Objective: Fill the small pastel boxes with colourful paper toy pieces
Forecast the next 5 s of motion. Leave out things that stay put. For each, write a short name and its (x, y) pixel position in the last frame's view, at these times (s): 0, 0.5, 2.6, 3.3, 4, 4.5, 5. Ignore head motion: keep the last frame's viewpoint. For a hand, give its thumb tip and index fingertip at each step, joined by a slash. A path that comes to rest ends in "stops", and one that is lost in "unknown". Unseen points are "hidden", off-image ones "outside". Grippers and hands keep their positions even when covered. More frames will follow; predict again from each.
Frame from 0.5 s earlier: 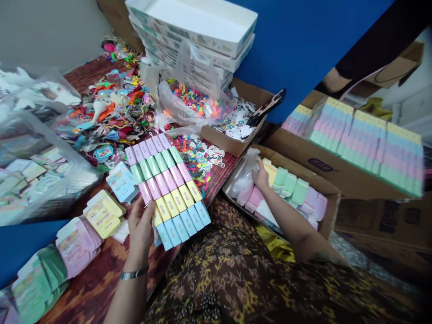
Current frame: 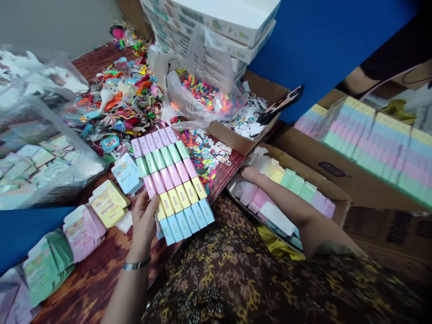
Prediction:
stack of clear plastic bags: (247, 173) (248, 174) (306, 220) (270, 206) (274, 203) stops
left hand: (157, 196)/(153, 186) (157, 194)/(154, 186) (269, 218)/(264, 213) (249, 212)/(249, 204) (249, 213)/(249, 205) (250, 214)/(251, 204) (256, 212)/(253, 203)
right hand: (240, 176)/(240, 172) (235, 185)/(234, 180) unknown

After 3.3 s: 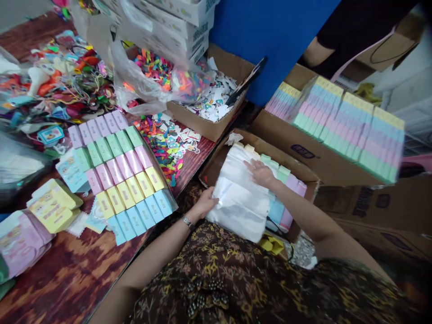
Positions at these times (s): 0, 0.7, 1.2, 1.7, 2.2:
stack of clear plastic bags: (241, 193) (244, 190) (244, 189) (245, 189) (244, 184)
left hand: (220, 202)/(221, 194) (220, 203)/(221, 195) (221, 204)/(222, 194) (226, 201)/(224, 192) (233, 198)/(230, 190)
right hand: (252, 177)/(246, 161) (268, 151)/(266, 152) (267, 147)/(267, 154) (256, 159)/(257, 149) (236, 219)/(238, 195)

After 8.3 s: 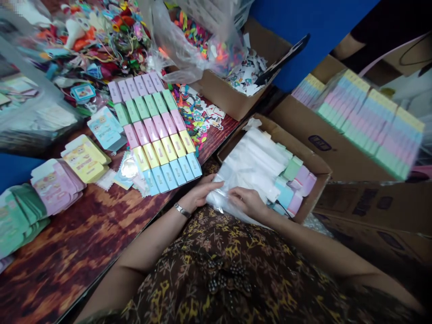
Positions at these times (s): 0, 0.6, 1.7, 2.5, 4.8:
stack of clear plastic bags: (248, 174) (249, 174) (250, 168) (248, 170) (290, 143)
left hand: (227, 184)/(226, 180) (225, 188)/(222, 175) (220, 180)/(221, 182) (223, 190)/(221, 178) (261, 168)/(257, 166)
right hand: (230, 197)/(228, 195) (286, 149)/(285, 151) (224, 205)/(219, 196) (230, 191)/(226, 176) (411, 87)/outside

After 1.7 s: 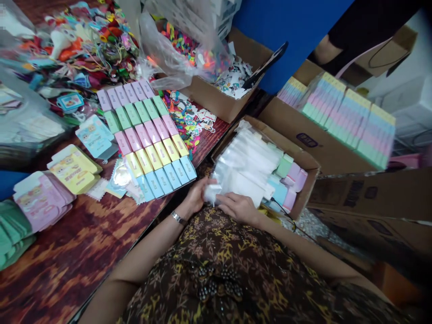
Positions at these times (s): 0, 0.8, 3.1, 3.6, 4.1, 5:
stack of clear plastic bags: (244, 168) (242, 170) (280, 142) (258, 151) (248, 156) (252, 153)
left hand: (215, 181)/(216, 183) (218, 191)/(216, 180) (254, 167)/(250, 165) unknown
right hand: (220, 206)/(215, 198) (225, 192)/(221, 178) (375, 86)/(394, 66) (293, 133)/(305, 127) (251, 164)/(254, 165) (237, 143)/(235, 130)

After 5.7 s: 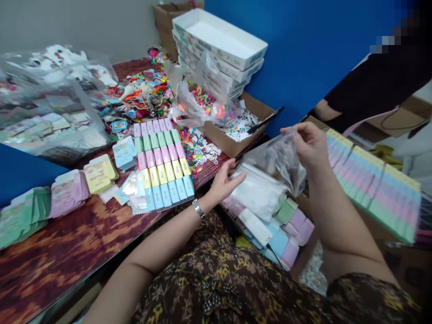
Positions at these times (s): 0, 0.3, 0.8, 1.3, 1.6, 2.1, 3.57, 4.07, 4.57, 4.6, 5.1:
single clear plastic bag: (277, 160) (259, 148) (140, 123) (76, 135) (37, 83) (8, 75) outside outside (41, 36) (43, 37) outside
left hand: (244, 175)/(236, 161) (250, 134)/(234, 83) (78, 52)/(76, 56) outside outside outside outside unknown
right hand: (290, 132)/(290, 133) (242, 105)/(241, 98) (144, 89)/(129, 65) (79, 94)/(43, 71) outside outside unknown

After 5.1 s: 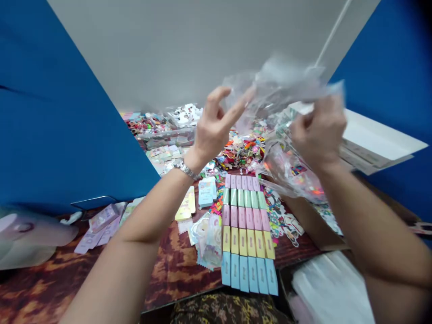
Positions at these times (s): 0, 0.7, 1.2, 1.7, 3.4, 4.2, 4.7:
single clear plastic bag: (280, 95) (247, 147) (242, 149) (243, 153) (247, 156) stops
left hand: (226, 120)/(238, 102) (227, 169)/(230, 155) (222, 160)/(220, 155) (220, 163)/(222, 155) (225, 182)/(222, 175) (225, 180)/(226, 186) (223, 179)/(226, 181)
right hand: (296, 120)/(293, 106) (265, 161)/(256, 151) (258, 156)/(256, 155) (263, 168)/(256, 167) (262, 194)/(258, 181) unknown

